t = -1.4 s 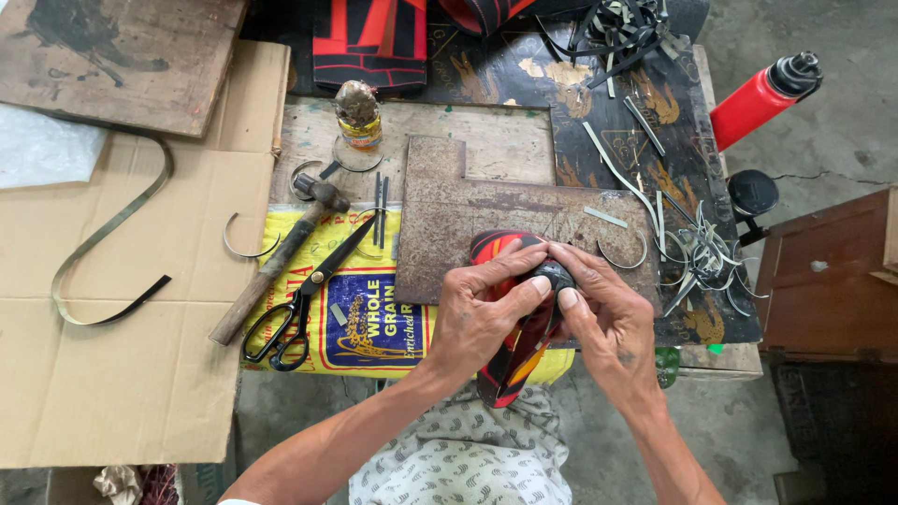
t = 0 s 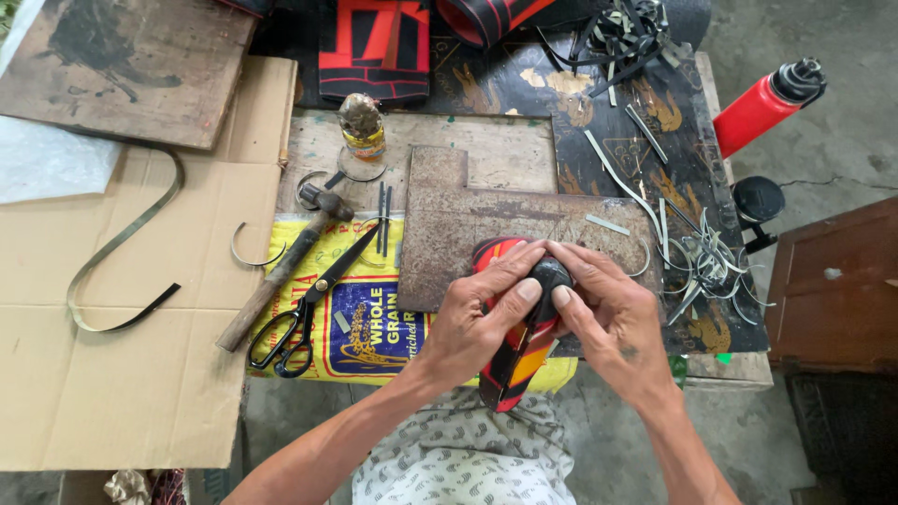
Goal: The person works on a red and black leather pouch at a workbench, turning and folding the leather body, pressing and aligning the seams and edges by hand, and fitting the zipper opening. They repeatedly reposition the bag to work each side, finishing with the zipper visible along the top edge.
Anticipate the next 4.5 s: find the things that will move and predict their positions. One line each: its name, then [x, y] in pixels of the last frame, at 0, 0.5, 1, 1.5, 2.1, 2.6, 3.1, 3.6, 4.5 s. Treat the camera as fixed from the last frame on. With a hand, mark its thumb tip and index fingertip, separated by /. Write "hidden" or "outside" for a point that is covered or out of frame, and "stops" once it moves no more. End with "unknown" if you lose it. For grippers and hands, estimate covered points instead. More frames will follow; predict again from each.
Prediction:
red and black leather pouch: [519, 323] [519, 325] [519, 324] [519, 318] [532, 274] [535, 280] [533, 283] [532, 290] [523, 297]
left hand: [535, 293]/[542, 249] [555, 315]/[551, 260] [564, 304]/[556, 254] [560, 291]/[552, 242] [553, 290]/[543, 236] [559, 304]/[540, 262] [569, 313]/[547, 271] [599, 354]/[581, 304] [498, 395]/[534, 348]
right hand: [559, 293]/[553, 246] [582, 293]/[584, 280] [579, 286]/[588, 272] [545, 335]/[591, 254] [585, 328]/[597, 304] [587, 357]/[596, 313] [599, 378]/[611, 328] [614, 390]/[663, 316] [513, 405]/[533, 344]

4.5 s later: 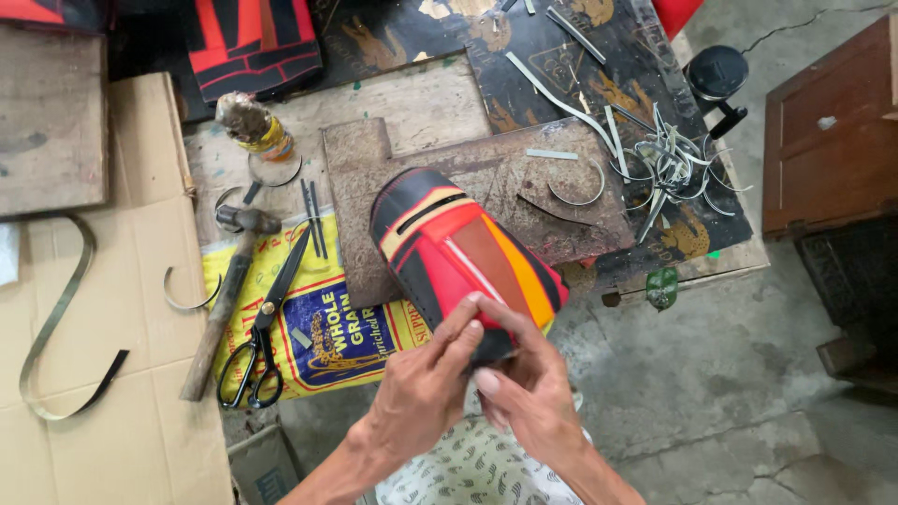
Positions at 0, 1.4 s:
red and black leather pouch: [466, 262] [401, 213]
left hand: [462, 371]/[482, 316] [403, 321]/[412, 317]
right hand: [483, 375]/[494, 305] [437, 294]/[423, 261]

